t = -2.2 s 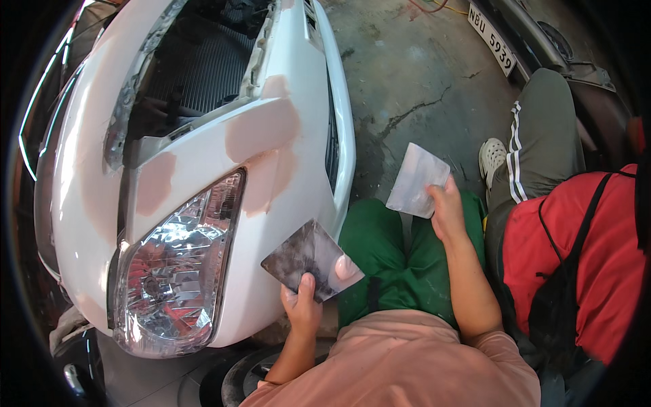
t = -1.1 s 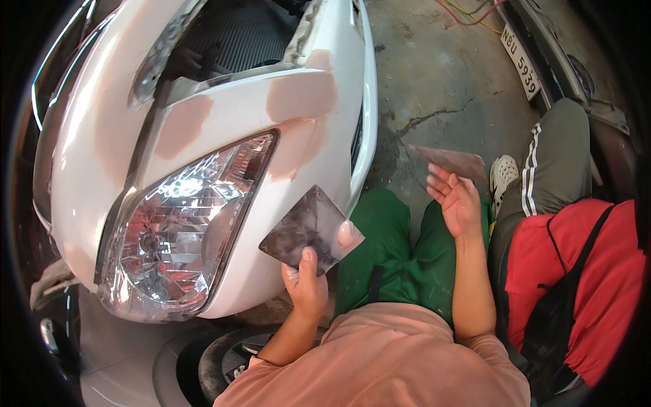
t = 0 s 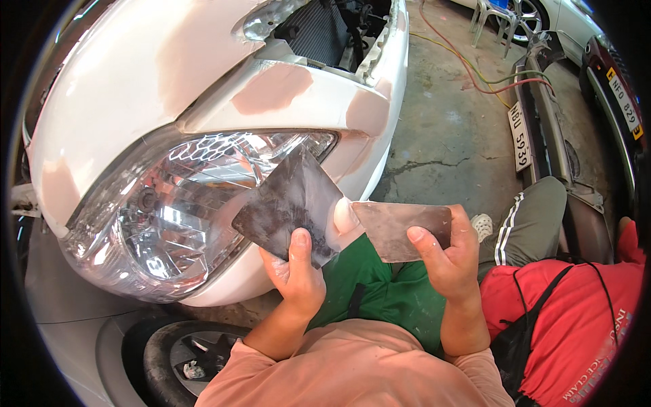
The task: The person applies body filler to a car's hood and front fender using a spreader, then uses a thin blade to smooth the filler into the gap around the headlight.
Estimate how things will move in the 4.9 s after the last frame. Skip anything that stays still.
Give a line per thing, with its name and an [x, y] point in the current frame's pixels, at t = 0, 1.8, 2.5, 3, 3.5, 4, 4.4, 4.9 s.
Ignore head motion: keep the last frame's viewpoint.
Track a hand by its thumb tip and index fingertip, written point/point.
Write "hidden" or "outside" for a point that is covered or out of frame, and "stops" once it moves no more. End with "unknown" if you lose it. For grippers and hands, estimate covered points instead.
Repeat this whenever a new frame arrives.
dark metal plate with pink filler: [297, 209] [327, 275] [331, 272] [333, 273] stops
thin silver metal spreader blade: [403, 229] [411, 131] [416, 129] [400, 138] [403, 133] [403, 139] [401, 129] [414, 124]
left hand: [299, 235]/[276, 202] [313, 287]/[315, 276] stops
right hand: [412, 231]/[424, 218] [419, 135]/[420, 129] [424, 129]/[425, 123] [410, 139]/[411, 132] [412, 133]/[413, 126] [415, 141]/[415, 133] [411, 131]/[413, 123] [421, 134]/[425, 127]

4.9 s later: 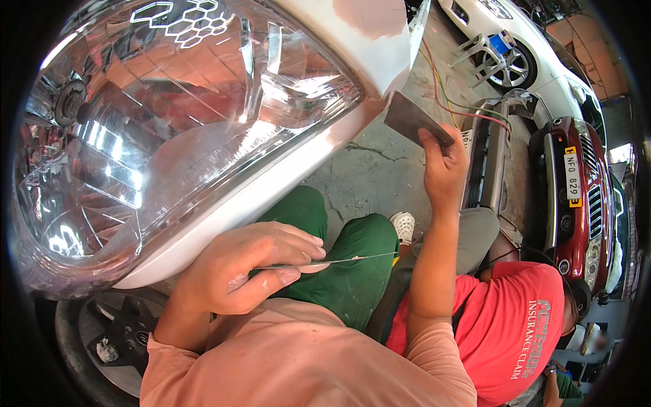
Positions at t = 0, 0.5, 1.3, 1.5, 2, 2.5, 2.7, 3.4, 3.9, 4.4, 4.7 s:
dark metal plate with pink filler: [325, 263] [328, 263] [327, 266] [316, 266] [327, 209] [285, 186] [202, 209] [222, 219] [221, 222] [236, 180] [226, 186]
thin silver metal spreader blade: [417, 121] [416, 125] [419, 122] [421, 125] [410, 181] [406, 172] [375, 130] [362, 125] [372, 146] [427, 176] [399, 175]
left hand: [291, 276]/[303, 266] [293, 276]/[305, 266] [294, 276]/[301, 265] [285, 276]/[295, 265] [304, 210]/[310, 183] [255, 174]/[266, 134] [169, 208]/[171, 144] [192, 236]/[191, 151] [189, 235]/[189, 157] [208, 203]/[189, 131] [194, 218]/[169, 141]
right hand: [422, 133]/[426, 129] [422, 134]/[426, 126] [426, 129]/[431, 123] [425, 130]/[430, 120] [428, 162]/[428, 128] [415, 164]/[427, 141] [391, 127]/[410, 116] [378, 117]/[396, 118] [388, 141]/[401, 142] [418, 208]/[423, 183] [400, 196]/[394, 204]

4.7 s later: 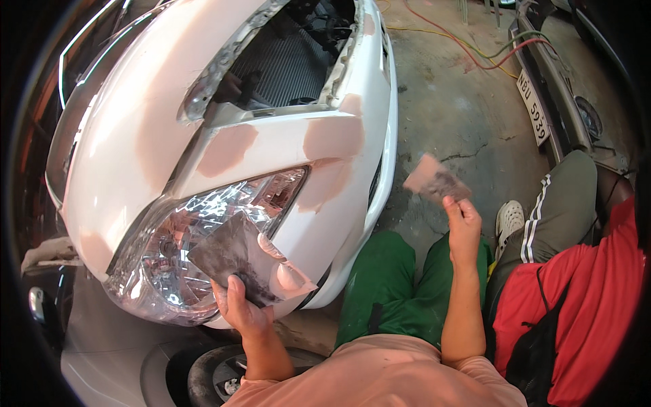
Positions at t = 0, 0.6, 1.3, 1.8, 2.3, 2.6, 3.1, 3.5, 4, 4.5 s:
dark metal plate with pink filler: [250, 261] [267, 267] [328, 269] [323, 271] [323, 271] [321, 271] [327, 264] [327, 216] [343, 217] [394, 224]
thin silver metal spreader blade: [436, 181] [454, 116] [360, 158] [361, 148] [367, 147] [368, 136] [461, 143] [423, 204] [419, 213] [447, 182]
left hand: [228, 280]/[216, 249] [253, 287]/[246, 253] [314, 292]/[322, 277] [309, 293]/[319, 280] [307, 290]/[321, 280] [308, 294]/[317, 280] [309, 277]/[317, 264] [311, 233]/[315, 205] [330, 239]/[331, 212] [381, 228]/[390, 212]
right hand: [447, 201]/[448, 211] [487, 146]/[477, 97] [391, 157]/[375, 153] [383, 143]/[372, 140] [388, 142]/[378, 136] [387, 132]/[376, 126] [476, 145]/[478, 114] [455, 224]/[452, 205] [436, 216]/[434, 209] [466, 209]/[456, 196]

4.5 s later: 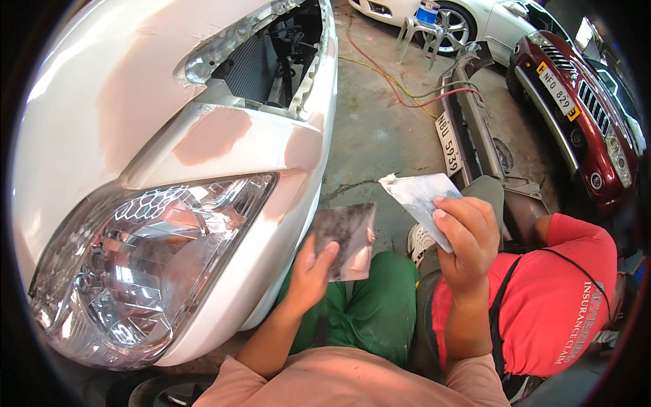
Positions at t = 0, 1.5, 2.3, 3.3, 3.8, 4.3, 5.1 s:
dark metal plate with pink filler: [344, 240] [367, 240] [371, 242] stops
thin silver metal spreader blade: [424, 201] [325, 182] [325, 184] [320, 193] [315, 191] [297, 185] [283, 206]
left hand: [333, 245]/[338, 229] [358, 236]/[364, 230] [362, 238]/[367, 232] stops
right hand: [435, 223]/[438, 212] [345, 190]/[335, 178] [342, 192]/[334, 181] [338, 199]/[331, 191] [334, 199]/[327, 189] [326, 199]/[321, 194] [321, 231]/[296, 213]

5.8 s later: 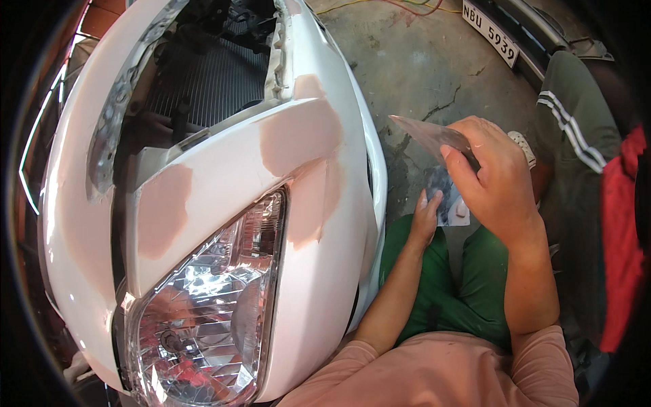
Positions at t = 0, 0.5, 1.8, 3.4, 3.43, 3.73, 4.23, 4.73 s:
dark metal plate with pink filler: [449, 201] [441, 205] [459, 181] stops
thin silver metal spreader blade: [434, 138] [427, 155] [335, 176] [277, 196] [285, 196] [364, 133] [346, 135] [330, 120]
left hand: [438, 191]/[441, 182] [440, 192]/[441, 181] [451, 178]/[453, 169] stops
right hand: [455, 149]/[456, 136] [451, 168]/[450, 154] [359, 182]/[340, 173] [316, 205]/[260, 210] [322, 203]/[264, 208] [390, 132]/[357, 127] [366, 132]/[348, 127] [353, 115]/[331, 110]

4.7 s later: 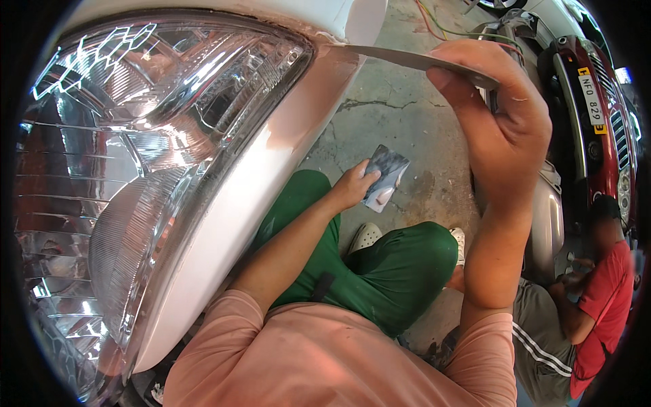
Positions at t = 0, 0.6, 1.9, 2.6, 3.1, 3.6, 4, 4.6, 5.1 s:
dark metal plate with pink filler: [384, 178] [385, 179] [387, 178] [373, 179] [372, 179] [369, 178] [379, 173] [388, 146] [413, 131]
thin silver metal spreader blade: [417, 62] [406, 66] [440, 55] [468, 128] [470, 134] [472, 141] [513, 178] [486, 154] [466, 140]
left hand: [378, 174]/[378, 166] [379, 174]/[378, 167] [380, 173]/[381, 168] [371, 173]/[373, 168] [370, 172]/[372, 170] [365, 171]/[366, 166] [372, 168]/[375, 161] [378, 142]/[375, 129] [408, 125]/[397, 115]
right hand: [441, 81]/[441, 61] [444, 85]/[443, 68] [460, 75]/[464, 54] [506, 134]/[497, 123] unknown

